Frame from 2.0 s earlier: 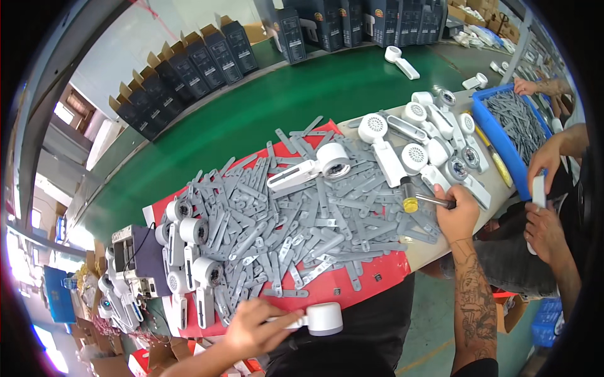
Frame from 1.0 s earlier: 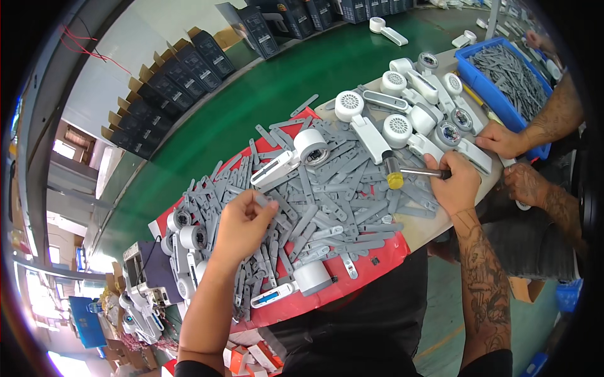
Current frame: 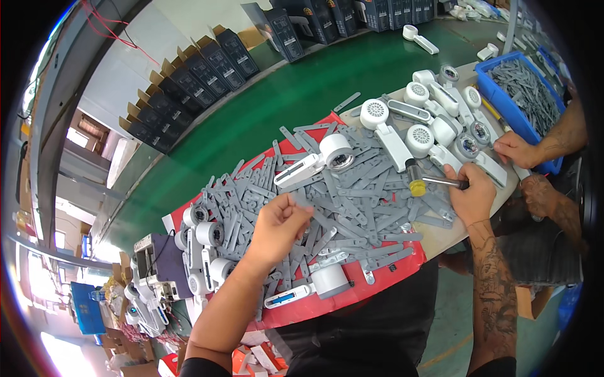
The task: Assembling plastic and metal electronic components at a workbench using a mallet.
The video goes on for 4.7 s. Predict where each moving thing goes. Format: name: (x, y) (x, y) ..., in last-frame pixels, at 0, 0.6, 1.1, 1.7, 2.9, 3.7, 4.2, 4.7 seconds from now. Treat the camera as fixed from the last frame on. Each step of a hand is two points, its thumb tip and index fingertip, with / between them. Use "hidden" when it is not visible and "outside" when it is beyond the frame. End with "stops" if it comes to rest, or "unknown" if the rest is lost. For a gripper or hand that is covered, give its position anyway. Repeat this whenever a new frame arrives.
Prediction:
yellow-faced mallet with metal shaft: (433, 180) (451, 178) (363, 267) (344, 289) (331, 305) (426, 186) (455, 159) (453, 159)
white handheld fan: (311, 287) (311, 287) (305, 290) (303, 289) (286, 296) (265, 308) (219, 145) (233, 128)
white handheld fan: (316, 162) (316, 162) (316, 162) (316, 162) (316, 162) (316, 162) (316, 162) (314, 147)
gray plastic cover strip: (302, 202) (264, 299) (270, 299) (263, 304) (253, 307) (239, 314) (211, 157) (226, 139)
left hand: (310, 211)/(306, 215) (282, 290)/(277, 278) (294, 299)/(298, 288) (306, 296)/(301, 292) (292, 305)/(280, 293) (283, 302)/(274, 287) (213, 160)/(204, 158) (310, 164)/(302, 154)
right hand: (446, 168)/(465, 183) (459, 166)/(472, 176) (377, 294)/(382, 279) (377, 319)/(369, 292) (337, 329)/(354, 324) (437, 211)/(451, 214) (467, 179)/(474, 183) (465, 180)/(472, 183)

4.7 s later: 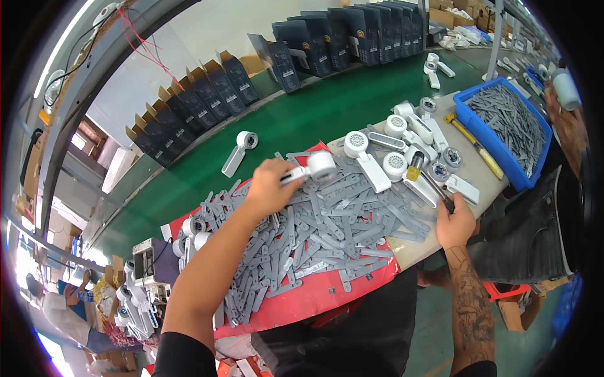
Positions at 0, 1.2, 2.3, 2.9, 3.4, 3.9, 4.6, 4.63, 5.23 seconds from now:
yellow-faced mallet with metal shaft: (430, 183) (447, 182) (435, 183) (432, 183) (426, 186) (443, 178) (334, 304) (334, 303) (332, 293)
white handheld fan: (306, 172) (299, 301) (297, 302) (297, 302) (297, 302) (304, 299) (312, 297) stops
gray plastic cover strip: hidden hidden hidden (315, 162) (310, 152) (279, 301) (290, 301) (290, 301) (285, 300)
left hand: (301, 186)/(296, 177) (255, 301)/(271, 299) (295, 193)/(294, 178) (328, 165)/(323, 160) (309, 166)/(307, 161) (285, 305)/(287, 296) (295, 307)/(292, 299) (295, 308)/(293, 299) (294, 305)/(288, 283)
right hand: (442, 201)/(449, 204) (452, 197)/(458, 203) (444, 204)/(453, 208) (444, 205)/(452, 206) (440, 203)/(448, 204) (448, 194)/(456, 200) (363, 327)/(360, 308) (362, 325)/(359, 307) (358, 318)/(361, 314)

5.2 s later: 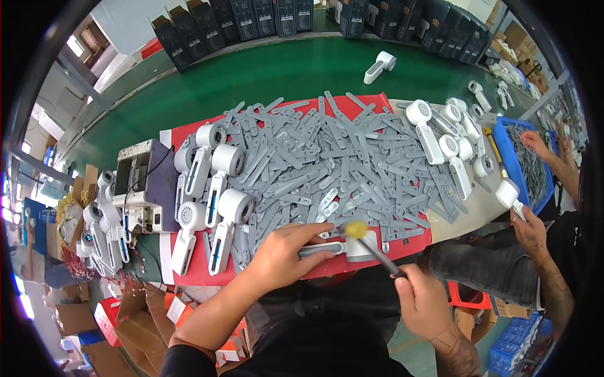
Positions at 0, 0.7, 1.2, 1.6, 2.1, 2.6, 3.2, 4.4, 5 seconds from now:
yellow-faced mallet with metal shaft: (375, 251) (345, 266) (398, 242) (463, 185) (446, 160) (438, 178) (429, 176) (435, 185) (438, 191)
white handheld fan: (342, 248) (339, 243) (341, 240) (316, 157) (389, 73) stops
left hand: (330, 257)/(329, 229) (305, 262)/(301, 243) (306, 254)/(306, 217) (260, 143)/(258, 135) (223, 54)/(227, 56) (236, 79)/(246, 80) (231, 70)/(246, 73) (301, 100)/(312, 105) (338, 109)/(344, 99)
right hand: (400, 282)/(399, 278) (368, 288)/(382, 287) (401, 264)/(409, 263) (466, 199)/(469, 208) (448, 187)/(457, 183) (446, 205)/(454, 201) (443, 194)/(449, 189) (452, 196)/(459, 202) (456, 198)/(462, 206)

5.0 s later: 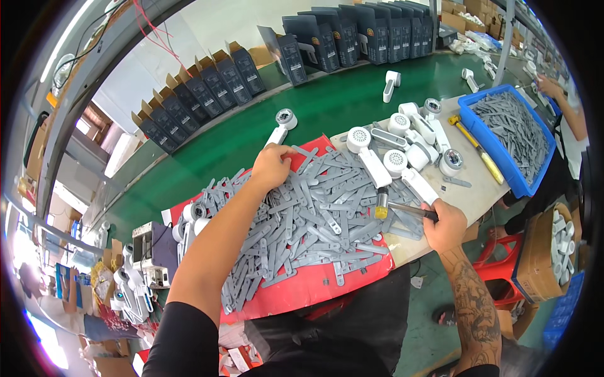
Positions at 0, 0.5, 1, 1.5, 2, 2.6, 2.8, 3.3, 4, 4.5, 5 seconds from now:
yellow-faced mallet with metal shaft: (403, 207) (403, 208) (408, 207) (420, 208) (425, 203) (422, 203) (424, 203) (424, 202) (403, 197) (253, 289) (189, 195)
white handheld fan: (202, 245) (202, 245) (202, 245) (202, 245) (204, 243) (290, 290) (301, 288) (306, 288) (292, 281) stops
gray plastic cover strip: hidden (303, 159) (273, 194) (190, 210) hidden hidden hidden hidden hidden hidden hidden
left hand: (289, 162)/(293, 151) (301, 166)/(300, 165) (269, 199)/(267, 199) (192, 215)/(194, 212) (207, 251)/(198, 257) (275, 298)/(279, 283) (304, 301)/(298, 277) (325, 298)/(310, 272) (257, 238)/(250, 217) (286, 297)/(303, 282) (193, 207)/(192, 210)
right hand: (426, 208)/(435, 213) (426, 207)/(437, 214) (429, 207)/(439, 214) (436, 208)/(444, 213) (440, 206)/(448, 210) (435, 204)/(445, 210) (437, 204)/(447, 211) (438, 206)/(447, 209) (428, 213)/(431, 202) (299, 320)/(306, 301) (443, 340)/(468, 347)

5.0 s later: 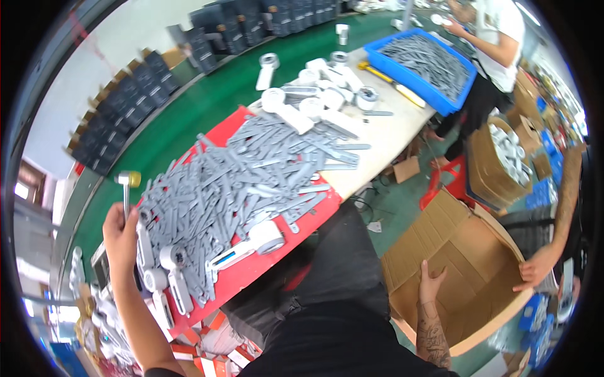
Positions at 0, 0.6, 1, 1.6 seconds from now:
yellow-faced mallet with metal shaft: (126, 198) (89, 333) (96, 319) hidden
large empty cardboard box: (455, 271) (414, 229) (418, 227) (391, 228)
left hand: (133, 208)/(134, 213) (102, 343)/(91, 334) (111, 332)/(100, 323) (99, 286)/(100, 278)
right hand: (422, 264)/(451, 263) (397, 182)/(406, 180) (384, 241)/(394, 232) (389, 251)/(389, 238)

